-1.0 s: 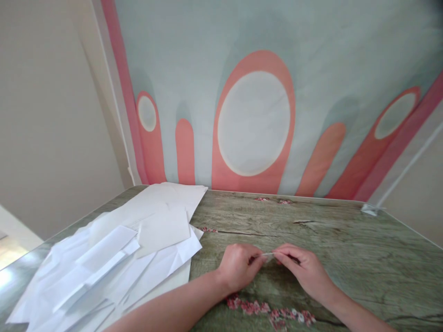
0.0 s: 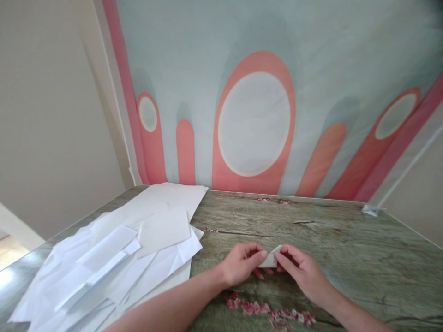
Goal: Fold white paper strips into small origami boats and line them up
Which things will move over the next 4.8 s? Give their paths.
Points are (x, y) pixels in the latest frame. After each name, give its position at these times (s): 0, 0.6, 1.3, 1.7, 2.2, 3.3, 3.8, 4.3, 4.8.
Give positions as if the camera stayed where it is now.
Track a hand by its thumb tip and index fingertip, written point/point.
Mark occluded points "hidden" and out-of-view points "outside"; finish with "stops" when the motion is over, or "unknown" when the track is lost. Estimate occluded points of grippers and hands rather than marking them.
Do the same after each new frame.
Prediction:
left hand: (270, 254)/(269, 263) (272, 269)/(273, 248) (275, 273)/(278, 253) (276, 275)/(278, 253) (270, 266)/(275, 250) (263, 263)/(267, 264) (265, 273)/(264, 273) (266, 276)/(264, 275) (266, 277)/(260, 277)
right hand: (277, 255)/(276, 264) (275, 261)/(274, 255) (272, 263)/(271, 259) (272, 264)/(271, 259) (275, 261)/(272, 256) (279, 267)/(269, 264) (278, 271)/(271, 271) (281, 279)/(270, 273) (279, 276)/(272, 278)

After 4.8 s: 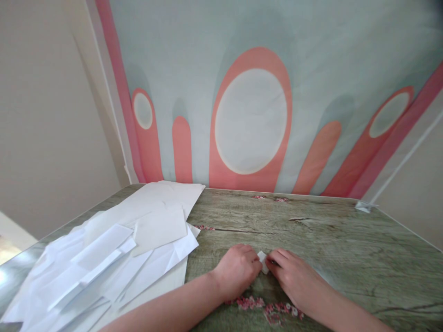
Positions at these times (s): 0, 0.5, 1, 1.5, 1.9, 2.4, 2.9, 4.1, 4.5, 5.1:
left hand: (261, 273)/(255, 273) (257, 260)/(262, 261) (258, 258)/(262, 257) (257, 266)/(260, 265) (259, 271)/(263, 260) (256, 268)/(261, 254) (253, 274)/(260, 254) (254, 266)/(254, 255) (254, 265)/(254, 257) (253, 264)/(255, 260)
right hand: (275, 272)/(267, 273) (271, 261)/(267, 270) (270, 258)/(269, 261) (269, 258)/(269, 260) (272, 257)/(268, 260) (272, 262)/(262, 260) (277, 262)/(266, 264) (275, 260)/(257, 254) (280, 265)/(259, 254) (268, 255)/(271, 258)

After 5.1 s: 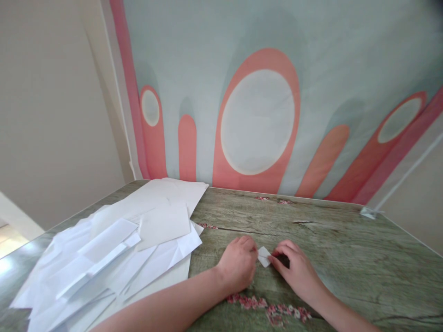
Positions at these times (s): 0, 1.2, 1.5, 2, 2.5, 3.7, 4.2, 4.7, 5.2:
small folded white paper: (264, 256) (268, 253) (265, 257) (271, 256) (273, 255) (266, 257) stops
left hand: (256, 264)/(258, 261) (263, 261)/(261, 256) (264, 263)/(264, 248) (271, 258)/(266, 254) (268, 257)/(264, 251) (262, 263)/(261, 263) (262, 257)/(261, 259) (261, 255)/(259, 257) (261, 256)/(257, 255)
right hand: (271, 256)/(274, 259) (271, 255)/(269, 260) (271, 260)/(270, 270) (268, 261)/(269, 262) (274, 259)/(272, 261) (274, 262)/(272, 268) (272, 258)/(272, 268) (272, 256)/(274, 264) (271, 256)/(276, 264)

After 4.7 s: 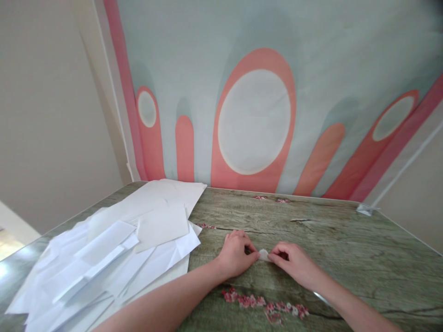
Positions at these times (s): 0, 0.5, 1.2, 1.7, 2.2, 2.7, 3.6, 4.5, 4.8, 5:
left hand: (259, 254)/(257, 256) (259, 255)/(256, 255) (259, 255)/(255, 255) (259, 255)/(255, 250) (259, 254)/(258, 247) (262, 264)/(265, 253) (263, 268)/(263, 255) (262, 265)/(265, 251) (262, 265)/(264, 252) (257, 267)/(262, 253)
right hand: (270, 255)/(272, 263) (270, 255)/(274, 262) (270, 255)/(274, 261) (270, 255)/(273, 259) (269, 254)/(271, 257) (270, 254)/(271, 256) (275, 263)/(268, 263) (276, 260)/(263, 253) (273, 257)/(265, 256) (273, 255)/(263, 253)

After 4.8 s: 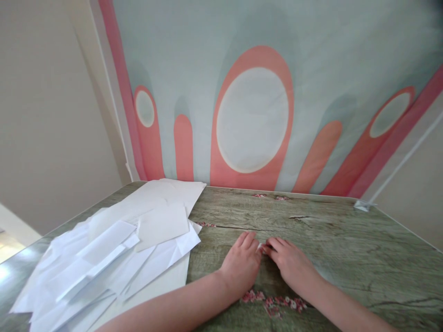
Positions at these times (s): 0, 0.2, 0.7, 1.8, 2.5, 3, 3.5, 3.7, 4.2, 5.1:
small folded white paper: (260, 247) (260, 248) (261, 248) (263, 249) (262, 248) (258, 249) (257, 251) (263, 253) (264, 270) (263, 253)
left hand: (261, 261)/(263, 249) (256, 263)/(261, 250) (256, 264)/(258, 254) (254, 261)/(257, 256) (254, 262)/(257, 259) (259, 258)/(259, 246) (257, 254)/(265, 250) (255, 256)/(265, 249) (254, 251)/(261, 244) (257, 246)/(262, 243)
right hand: (272, 253)/(264, 252) (272, 252)/(262, 250) (274, 253)/(262, 250) (280, 252)/(270, 254) (266, 250)/(270, 252) (268, 252)/(269, 255) (264, 256)/(262, 250) (264, 257)/(263, 259) (272, 252)/(264, 253) (269, 252)/(268, 255)

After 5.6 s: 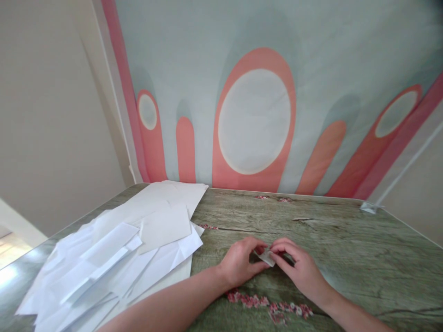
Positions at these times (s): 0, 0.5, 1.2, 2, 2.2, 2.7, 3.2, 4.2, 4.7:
left hand: (269, 266)/(268, 250) (266, 257)/(268, 254) (269, 260)/(266, 264) (267, 257)/(262, 263) (265, 257)/(260, 262) (264, 251)/(262, 254) (265, 255)/(265, 256) (261, 256)/(263, 254) (264, 258)/(267, 258)
right hand: (274, 255)/(271, 256) (274, 253)/(270, 254) (271, 258)/(272, 265) (270, 255)/(273, 264) (270, 255)/(272, 264) (272, 253)/(277, 264) (272, 254)/(274, 262) (270, 257)/(267, 255) (270, 257)/(267, 261)

